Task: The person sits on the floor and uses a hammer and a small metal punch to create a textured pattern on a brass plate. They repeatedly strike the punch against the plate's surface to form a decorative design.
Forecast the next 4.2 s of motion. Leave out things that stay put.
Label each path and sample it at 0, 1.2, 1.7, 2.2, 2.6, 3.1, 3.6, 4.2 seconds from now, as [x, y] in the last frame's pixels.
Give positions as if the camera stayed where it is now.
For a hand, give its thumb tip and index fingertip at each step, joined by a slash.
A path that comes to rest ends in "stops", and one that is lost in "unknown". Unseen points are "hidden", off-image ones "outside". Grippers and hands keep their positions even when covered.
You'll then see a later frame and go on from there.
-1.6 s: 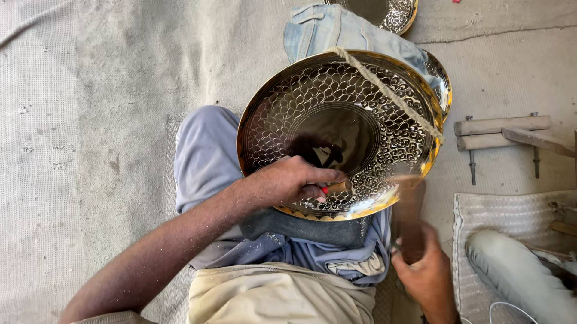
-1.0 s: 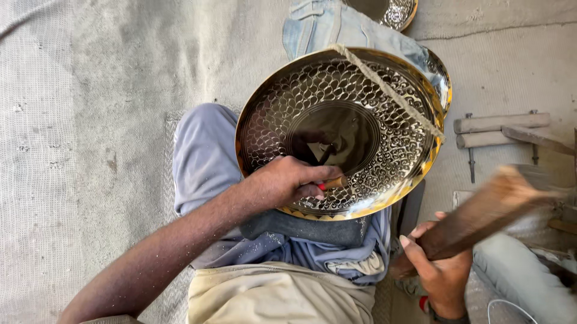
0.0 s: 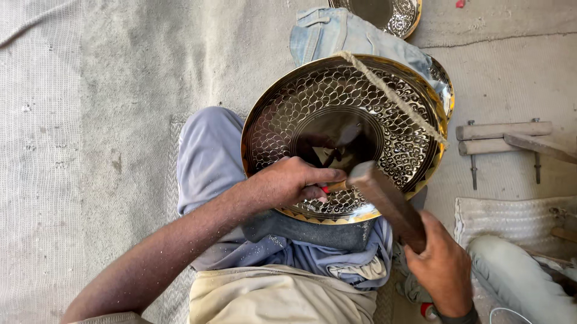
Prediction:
wooden block mallet: [393, 209] [402, 216] [428, 216] [478, 206] [440, 202] [410, 209] [396, 201] [471, 143]
small punch with red band: [333, 188] [331, 189] [326, 164] [334, 178] [334, 179] [335, 180] [331, 177] [317, 169]
left hand: [322, 196]/[344, 175] [323, 198]/[347, 177] [325, 184]/[332, 152] [328, 193]/[345, 167] [330, 190]/[347, 166] [326, 189]/[347, 167] [328, 191]/[344, 163] [322, 185]/[325, 151]
right hand: [406, 245]/[421, 215] [402, 246]/[424, 217] [393, 244]/[417, 230] [412, 230]/[432, 218] [407, 233]/[432, 213] [405, 239]/[430, 208] [412, 233]/[423, 204] [408, 176]/[450, 155]

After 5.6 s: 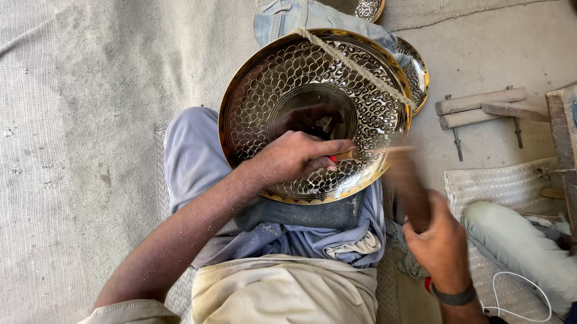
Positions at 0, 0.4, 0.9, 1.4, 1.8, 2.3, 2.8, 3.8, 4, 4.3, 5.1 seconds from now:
wooden block mallet: [409, 189] [395, 185] [427, 186] [411, 192] [389, 185] [390, 162] [392, 165] [458, 156] [406, 164] [460, 153] [459, 152]
small punch with red band: [340, 157] [340, 159] [339, 159] [339, 161] [315, 144] [317, 150] [320, 149] [323, 151] stops
left hand: [336, 171]/[355, 143] [333, 172]/[355, 147] [333, 173]/[357, 147] [331, 172]/[357, 149] [319, 161]/[316, 129] [320, 163]/[320, 135] [320, 164]/[323, 137] [320, 166]/[325, 140] [321, 167]/[325, 137] [319, 166]/[326, 139] [318, 170]/[325, 143]
right hand: [407, 220]/[425, 193] [403, 223]/[419, 192] [396, 215]/[418, 198] [393, 221]/[416, 197] [386, 222]/[404, 194] [414, 198]/[419, 159] [413, 201]/[427, 159] [407, 191]/[422, 179] [411, 194]/[427, 159] [410, 190]/[425, 163] [412, 192]/[436, 169]

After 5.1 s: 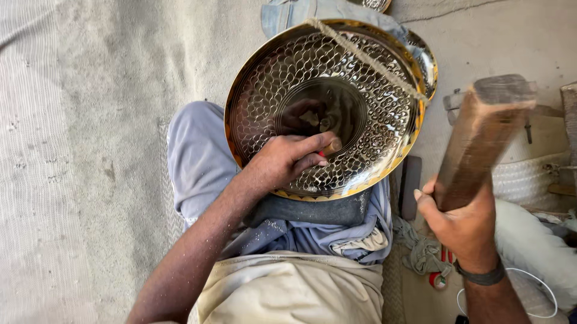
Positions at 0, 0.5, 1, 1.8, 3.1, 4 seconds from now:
wooden block mallet: [473, 148] [443, 188] [416, 220] [459, 212] [449, 210] [389, 208]
small punch with red band: [330, 148] [299, 134] [343, 175] [343, 174] [342, 177] [340, 179]
left hand: [323, 166]/[331, 138] [308, 152]/[308, 122] [329, 187]/[361, 168] stops
right hand: [421, 189]/[447, 166] [406, 218]/[430, 202] [394, 231]/[414, 218] [405, 225]/[420, 224] [405, 219]/[423, 215] [393, 234]/[410, 212]

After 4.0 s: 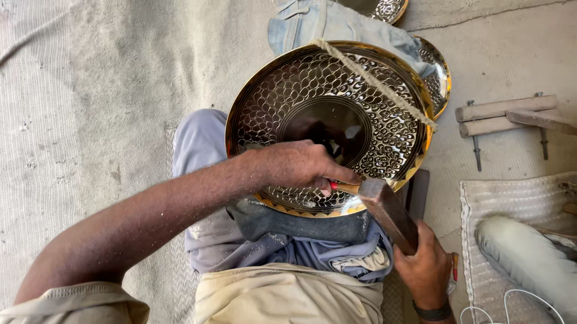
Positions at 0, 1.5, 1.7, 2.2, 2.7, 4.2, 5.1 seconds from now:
wooden block mallet: [393, 219] [432, 223] [429, 217] [421, 217] [454, 210] [416, 218] [395, 192]
small punch with red band: [343, 187] [338, 168] [334, 185] [335, 184] [336, 183] [326, 171] [329, 171]
left hand: [333, 195]/[365, 182] [333, 184]/[356, 168] [326, 194]/[352, 174] [327, 196]/[352, 174] [329, 195]/[354, 174] [316, 181]/[337, 159] [313, 179]/[341, 160]
right hand: [396, 246]/[415, 224] [393, 249]/[415, 240] [392, 240]/[414, 230] [403, 231]/[424, 210] [406, 234]/[421, 229] [396, 219]/[422, 198] [409, 228]/[425, 201]

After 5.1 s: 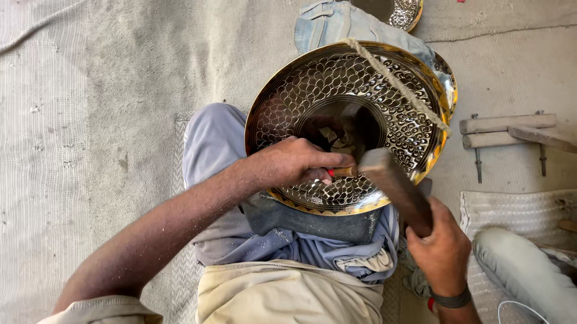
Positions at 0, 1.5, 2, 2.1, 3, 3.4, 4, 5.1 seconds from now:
wooden block mallet: [400, 194] [371, 168] [371, 150] [391, 179] [391, 179] [366, 178] [364, 155] [357, 152]
small punch with red band: [339, 172] [289, 171] [289, 171] [289, 172] [290, 176] [290, 178] [284, 170] [288, 169]
left hand: [322, 178]/[352, 161] [296, 180]/[289, 166] [295, 180]/[288, 163] [293, 182]/[285, 160] [296, 182]/[290, 169] [298, 182]/[292, 159] [292, 182]/[281, 165] [293, 181]/[284, 162]
right hand: [412, 230]/[429, 204] [389, 207]/[402, 156] [401, 189]/[397, 125] [420, 184]/[366, 153] [421, 193]/[370, 151] [403, 208]/[377, 154] [392, 199]/[392, 129] [398, 198]/[387, 129]

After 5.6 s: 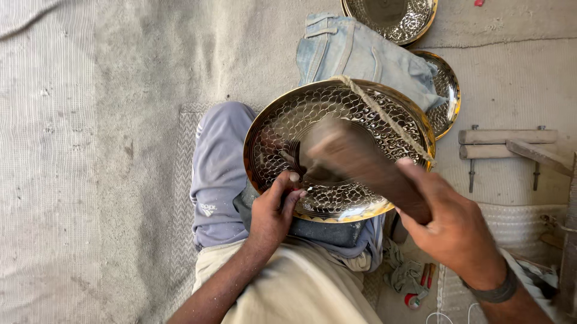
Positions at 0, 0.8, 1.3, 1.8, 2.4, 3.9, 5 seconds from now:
wooden block mallet: [377, 176] [383, 168] [396, 168] [380, 202] [374, 196] [363, 193] [382, 166]
right hand: [396, 215]/[403, 166] [406, 210]/[417, 162] [401, 210]/[421, 155] [413, 218]/[384, 177] [400, 234]/[389, 175] [390, 233]/[385, 181] [392, 208]/[408, 154]

